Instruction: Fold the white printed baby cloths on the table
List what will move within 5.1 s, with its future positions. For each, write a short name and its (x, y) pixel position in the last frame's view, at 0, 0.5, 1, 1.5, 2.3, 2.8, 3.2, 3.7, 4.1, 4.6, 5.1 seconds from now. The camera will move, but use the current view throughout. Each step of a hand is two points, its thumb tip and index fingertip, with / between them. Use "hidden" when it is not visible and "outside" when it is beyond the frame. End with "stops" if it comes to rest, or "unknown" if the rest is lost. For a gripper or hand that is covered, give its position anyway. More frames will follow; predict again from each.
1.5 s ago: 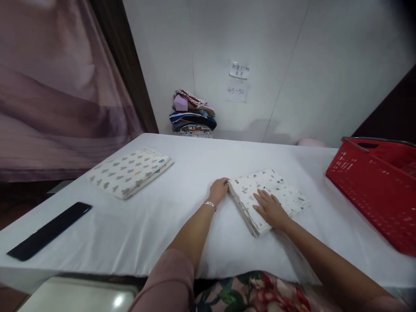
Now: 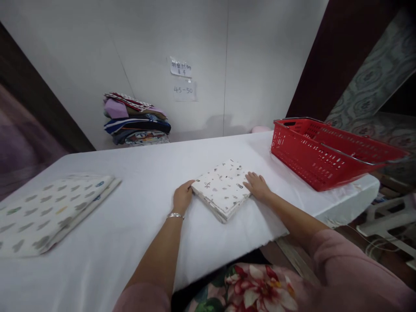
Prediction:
folded white cloth with small mixed prints: (226, 188) (226, 188) (228, 188) (228, 190) (230, 192) (220, 205) (214, 203) (210, 204) stops
left hand: (189, 187)/(195, 181) (189, 189)/(194, 182) (190, 190)/(193, 181) (191, 190)/(192, 185) (202, 193)/(191, 184) (192, 192)/(185, 193) (188, 185)/(179, 180) (160, 195)/(161, 195) (164, 203)/(166, 206) (169, 199)/(170, 203) (168, 198)/(167, 202)

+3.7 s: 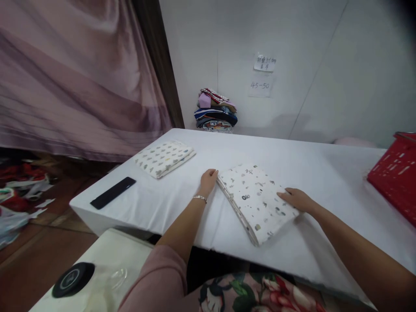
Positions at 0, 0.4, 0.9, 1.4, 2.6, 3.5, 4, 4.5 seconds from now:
left hand: (218, 172)/(218, 172) (219, 179)/(220, 182) (223, 178)/(223, 181) (223, 177)/(222, 179) (236, 184)/(238, 183) (241, 187)/(244, 183) (231, 183)/(224, 174) (226, 181)/(219, 171)
right hand: (278, 193)/(281, 194) (252, 201)/(251, 200) (240, 211)/(243, 211) (242, 209)/(242, 212) (243, 209)/(238, 205) (267, 196)/(266, 188) (279, 192)/(280, 186) (278, 195)/(280, 193)

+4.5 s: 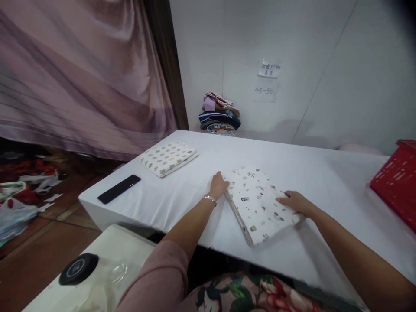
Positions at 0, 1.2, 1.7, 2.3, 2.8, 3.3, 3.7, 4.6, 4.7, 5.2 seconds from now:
folded white cloth with small mixed prints: (259, 200) (284, 189) (289, 187) stops
left hand: (228, 182)/(221, 172) (266, 211)/(259, 198) (250, 183)/(251, 186) (250, 183)/(249, 185) (248, 185)/(250, 185) (248, 185)/(250, 185) (248, 184)/(250, 187) (249, 184)/(250, 186) (252, 186)/(250, 187) (253, 189)/(253, 189)
right hand: (278, 198)/(281, 196) (291, 168)/(293, 161) (257, 184)/(258, 186) (256, 182)/(254, 186) (253, 186)/(253, 185) (256, 184)/(253, 185) stops

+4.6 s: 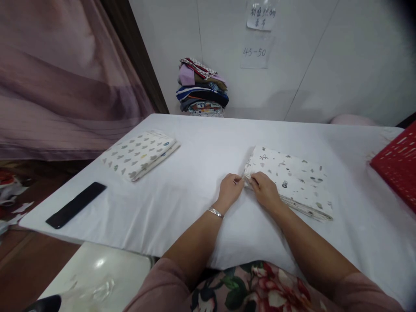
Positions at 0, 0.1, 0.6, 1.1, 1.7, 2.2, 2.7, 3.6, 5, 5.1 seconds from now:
left hand: (242, 180)/(242, 182) (245, 182)/(244, 183) (247, 185)/(247, 184) (243, 182)/(243, 185) (238, 179)/(241, 181) (245, 183)/(243, 182) (245, 183)/(242, 184) (241, 179)/(239, 180) (245, 178)/(240, 174) (244, 178)/(239, 173)
right hand: (251, 180)/(250, 182) (251, 180)/(250, 182) (250, 181)/(249, 183) (250, 181)/(249, 184) (251, 181)/(251, 181) (251, 181)/(251, 181) (251, 181)/(251, 181) (250, 182)/(250, 179) (247, 187)/(244, 182) (248, 189)/(243, 182)

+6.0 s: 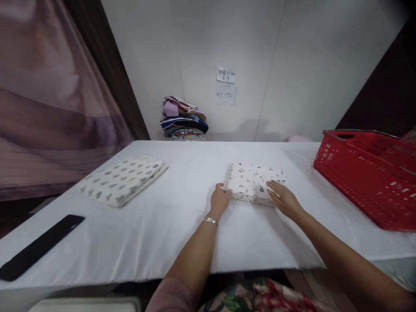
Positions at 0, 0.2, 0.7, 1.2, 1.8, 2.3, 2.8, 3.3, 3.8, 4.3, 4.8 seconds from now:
folded white cloth with small mixed prints: (256, 183) (257, 183) (257, 183) (254, 182) (240, 191) stops
left hand: (228, 191)/(223, 185) (228, 192)/(223, 185) (229, 193)/(229, 184) (228, 191)/(230, 185) (202, 190)/(202, 184) (215, 209)/(210, 199) (219, 211)/(211, 201) (219, 212)/(211, 201) (221, 215)/(214, 206) (234, 210)/(229, 199) (231, 181)/(223, 173)
right hand: (268, 192)/(264, 185) (239, 181)/(234, 175) (230, 174)/(231, 168) (256, 175)/(256, 167) (271, 203)/(281, 192) (269, 183)/(276, 175) (280, 191)/(280, 195) (275, 195)/(276, 191) (272, 193)/(269, 185) (250, 197)/(247, 189) (241, 174)/(241, 167)

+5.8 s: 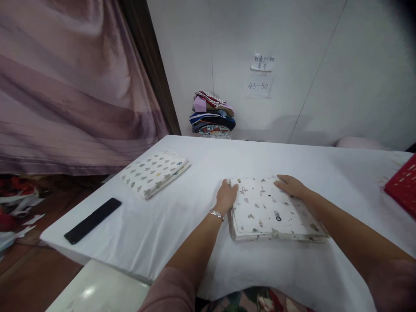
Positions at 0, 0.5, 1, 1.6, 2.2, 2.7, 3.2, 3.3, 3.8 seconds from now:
folded white cloth with small mixed prints: (270, 208) (270, 206) (263, 187) (265, 191) stops
left hand: (236, 185)/(228, 181) (239, 180)/(231, 175) (237, 167)/(228, 165) (238, 183)/(230, 183) (230, 189)/(224, 187) (230, 190)/(225, 187) stops
right hand: (275, 183)/(277, 176) (277, 184)/(280, 183) (284, 174)/(292, 171) (290, 196)/(304, 188) (274, 197)/(274, 185) (237, 183)/(239, 170) (236, 181)/(237, 173) (236, 181)/(238, 173) (235, 176)/(236, 169)

